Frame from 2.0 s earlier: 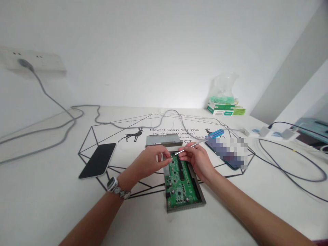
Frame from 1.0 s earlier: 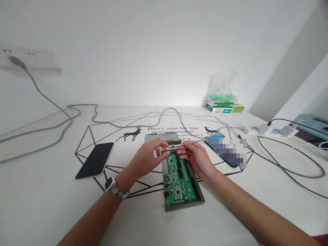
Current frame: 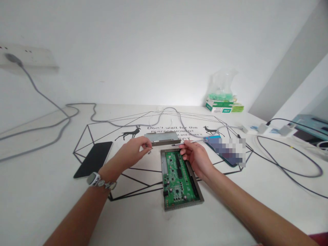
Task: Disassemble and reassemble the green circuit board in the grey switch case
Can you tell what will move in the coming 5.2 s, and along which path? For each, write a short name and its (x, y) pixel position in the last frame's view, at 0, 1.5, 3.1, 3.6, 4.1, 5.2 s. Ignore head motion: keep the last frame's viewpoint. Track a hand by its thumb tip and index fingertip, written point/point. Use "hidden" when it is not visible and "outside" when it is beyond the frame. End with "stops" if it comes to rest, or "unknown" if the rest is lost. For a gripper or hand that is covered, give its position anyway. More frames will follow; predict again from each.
blue-handled screwdriver: (198, 141) (200, 139) hidden (192, 204) (183, 188) (186, 125)
left hand: (151, 149)/(151, 149) (154, 151)/(154, 150) (169, 142)/(166, 121) (205, 181)/(207, 174) (187, 163)/(181, 168) (177, 144)/(179, 142)

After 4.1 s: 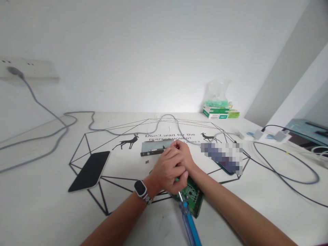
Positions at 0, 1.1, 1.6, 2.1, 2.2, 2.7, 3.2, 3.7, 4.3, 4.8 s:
blue-handled screwdriver: (182, 200) (183, 135) (168, 131) (169, 132) (169, 132) (169, 133) (169, 133) (170, 134) (172, 135) (172, 136)
left hand: (185, 174)/(179, 179) (175, 153)/(177, 152) (170, 150)/(171, 148) (171, 152)/(172, 149) (171, 152)/(172, 149) (171, 152)/(171, 149) (170, 151)/(172, 148) (171, 152)/(172, 151) (172, 153)/(173, 152) (172, 155)/(176, 153)
right hand: (172, 149)/(172, 150) (176, 140)/(177, 145) (164, 134)/(168, 139) (166, 135)/(169, 140) (166, 136)/(169, 140) (166, 137)/(168, 140) (165, 136)/(171, 142) (166, 134)/(173, 138) (170, 135)/(176, 140) (171, 137)/(172, 137)

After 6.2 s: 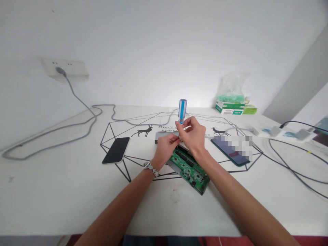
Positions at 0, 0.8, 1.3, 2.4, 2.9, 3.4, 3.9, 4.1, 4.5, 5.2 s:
right hand: (177, 122)/(184, 126) (178, 124)/(176, 121) (177, 124)/(178, 120) (176, 132)/(179, 132) (180, 132)/(179, 129) (178, 131)/(178, 131) (179, 131)/(179, 128) (179, 131)/(181, 132) (179, 131)/(176, 129) (178, 133)/(177, 130)

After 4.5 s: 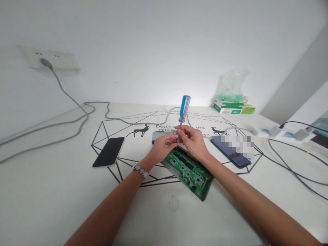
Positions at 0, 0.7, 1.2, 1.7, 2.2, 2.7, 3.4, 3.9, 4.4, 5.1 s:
blue-handled screwdriver: (181, 122) (181, 122) (180, 122) (184, 123) (203, 132) (202, 136) (206, 138) (204, 137) (207, 137) (204, 135)
small screw: hidden hidden hidden hidden hidden (175, 150) (177, 146) (176, 144) (161, 145) (161, 147)
left hand: (179, 144)/(179, 144) (180, 145)/(180, 145) (179, 146)/(180, 147) (172, 147)/(172, 144) (172, 155)/(173, 152) (173, 151)/(173, 154) (174, 148)/(175, 149) (175, 144)/(175, 147) (160, 146)/(160, 148) (160, 149)/(161, 148)
right hand: (178, 131)/(175, 129) (177, 134)/(176, 130) (178, 134)/(175, 132) (177, 139)/(178, 143) (187, 137)/(191, 138) (187, 140)/(192, 140) (190, 140)/(195, 140) (190, 138)/(194, 139) stops

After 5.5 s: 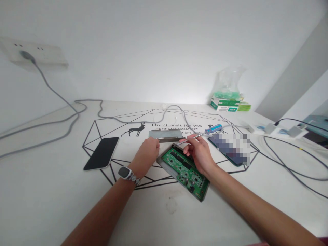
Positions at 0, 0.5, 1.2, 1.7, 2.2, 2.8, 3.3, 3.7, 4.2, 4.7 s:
blue-handled screwdriver: (201, 134) (201, 134) (204, 134) (200, 132) (202, 131) (194, 144) (193, 157) (189, 144) stops
green circuit board: (185, 171) (185, 171) (189, 175) (187, 171) (184, 175) (177, 168) (178, 168) (177, 168) (176, 168) (173, 165)
left hand: (158, 146)/(159, 150) (162, 145)/(161, 146) (192, 160)/(192, 155) (167, 156)/(168, 151) (174, 149)/(179, 150) (167, 142)/(168, 145) (168, 144)/(169, 143) (169, 144)/(170, 144) (167, 134)/(169, 144) (159, 126)/(167, 136)
right hand: (187, 137)/(191, 139) (187, 137)/(191, 138) (193, 135)/(195, 138) (193, 137)/(194, 137) (195, 134)/(197, 135) (196, 159)/(193, 155) (196, 163)/(196, 162) (190, 157)/(193, 161) (176, 159)/(180, 161) (172, 156)/(177, 161)

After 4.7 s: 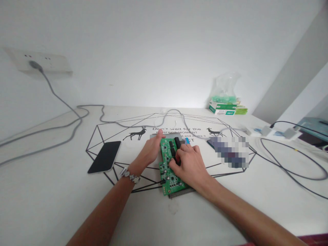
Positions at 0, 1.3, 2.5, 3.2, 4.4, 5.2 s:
green circuit board: (175, 166) (175, 159) (176, 151) (175, 143) (189, 163) (185, 154)
left hand: (160, 130)/(168, 139) (176, 156)/(168, 124) (167, 151)/(159, 123) (158, 147)/(161, 128) (168, 159)/(182, 138) (167, 144)/(174, 144)
right hand: (173, 158)/(178, 164) (181, 154)/(176, 152) (185, 147)/(189, 155) (187, 148)/(187, 150) (181, 164)/(177, 150) (189, 147)/(194, 139)

